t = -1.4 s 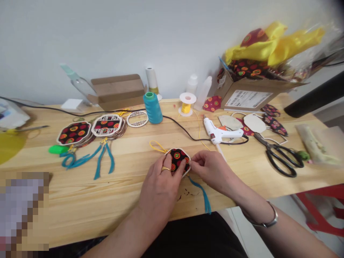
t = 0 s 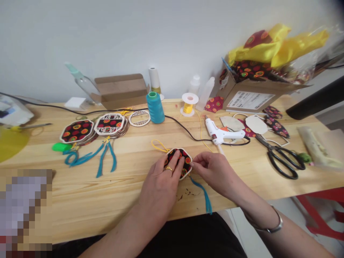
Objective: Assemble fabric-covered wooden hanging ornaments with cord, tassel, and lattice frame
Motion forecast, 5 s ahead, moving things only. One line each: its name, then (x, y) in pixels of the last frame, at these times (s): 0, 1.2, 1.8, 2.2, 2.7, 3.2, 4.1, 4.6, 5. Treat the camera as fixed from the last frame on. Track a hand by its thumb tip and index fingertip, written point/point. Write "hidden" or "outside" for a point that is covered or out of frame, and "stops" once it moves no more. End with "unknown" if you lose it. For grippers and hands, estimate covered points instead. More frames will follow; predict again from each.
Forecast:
left hand: (171, 173)/(182, 158) (168, 173)/(177, 164) (167, 172)/(176, 163) (175, 176)/(166, 153) (173, 175)/(164, 152) (171, 177)/(168, 146) (169, 176)/(174, 160) (181, 177)/(176, 156) (178, 177)/(171, 150)
right hand: (192, 163)/(192, 167) (196, 159)/(194, 159) (189, 172)/(187, 145) (193, 160)/(191, 142) (194, 155)/(192, 144) (196, 162)/(193, 150) (190, 176)/(180, 157) (182, 197)/(181, 158) (186, 174)/(181, 151)

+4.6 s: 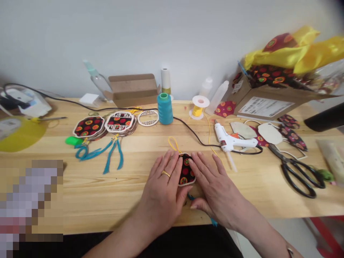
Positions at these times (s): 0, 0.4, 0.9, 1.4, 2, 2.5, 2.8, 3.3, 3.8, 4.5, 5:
left hand: (187, 182)/(184, 160) (183, 182)/(179, 153) (183, 181)/(178, 153) (183, 181)/(177, 154) (183, 181)/(179, 165) (181, 181)/(181, 163) stops
right hand: (187, 203)/(188, 162) (192, 179)/(189, 155) (191, 178)/(190, 153) (191, 178)/(191, 153) (190, 179)/(189, 156) (180, 204)/(180, 166) (177, 202)/(183, 161) (177, 198)/(186, 157) (179, 207)/(190, 162) (175, 204)/(181, 161) (177, 201)/(186, 160)

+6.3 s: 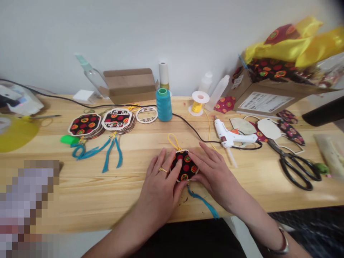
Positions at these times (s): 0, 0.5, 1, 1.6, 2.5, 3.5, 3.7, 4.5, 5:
left hand: (184, 178)/(182, 162) (178, 174)/(174, 153) (176, 172)/(176, 175) (176, 171)/(181, 166) (189, 177)/(190, 158) (184, 174)/(187, 159) stops
right hand: (192, 173)/(188, 154) (192, 174)/(188, 154) (192, 175)/(187, 154) (192, 174)/(188, 154) (192, 173)/(186, 158) (191, 173)/(186, 156) (190, 174)/(186, 157) (205, 167)/(192, 162) (203, 170)/(190, 165)

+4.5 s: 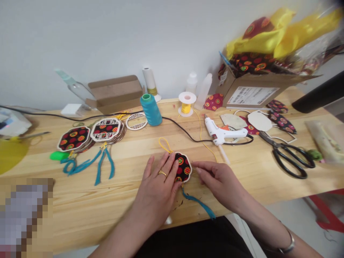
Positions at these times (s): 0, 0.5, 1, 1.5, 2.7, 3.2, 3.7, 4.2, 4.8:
white hot glue gun: (220, 133) (220, 133) (217, 131) (220, 132) (226, 142) (256, 148) (228, 154) (221, 159) (219, 146)
right hand: (196, 169)/(184, 164) (195, 172)/(183, 167) (224, 138)/(216, 126) (226, 132)/(219, 128) (216, 148)/(219, 153) (258, 179)/(226, 169) (219, 166)/(220, 159) (215, 171)/(205, 159) (211, 159)/(215, 156)

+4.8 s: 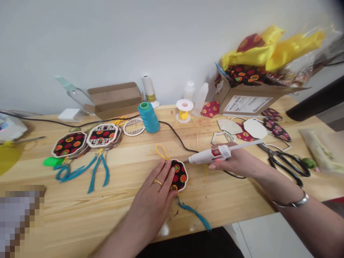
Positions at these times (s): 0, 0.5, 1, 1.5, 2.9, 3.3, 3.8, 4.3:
white hot glue gun: (215, 154) (213, 151) (211, 147) (212, 148) (214, 153) (215, 155) stops
right hand: (207, 168)/(212, 164) (206, 163)/(209, 162) (204, 155)/(209, 160) (204, 159)/(211, 161) (209, 165)/(212, 164) (211, 170)/(213, 167) stops

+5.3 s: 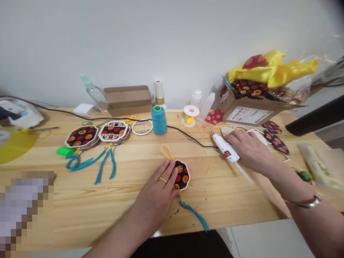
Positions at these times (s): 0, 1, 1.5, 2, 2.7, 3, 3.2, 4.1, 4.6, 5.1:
left hand: (177, 187)/(179, 171) (179, 187)/(179, 169) (180, 188)/(179, 169) (178, 187)/(178, 170) (177, 187)/(179, 169) (175, 185)/(178, 170) (171, 186)/(174, 171) (171, 189)/(165, 166) unknown
right hand: (230, 146)/(224, 141) (172, 207)/(181, 161) (173, 206)/(181, 162) (184, 210)/(194, 158) (179, 212)/(185, 166) (179, 207)/(184, 164) (178, 211)/(185, 164) (177, 199)/(181, 164) (184, 193)/(184, 163) (189, 185)/(185, 162)

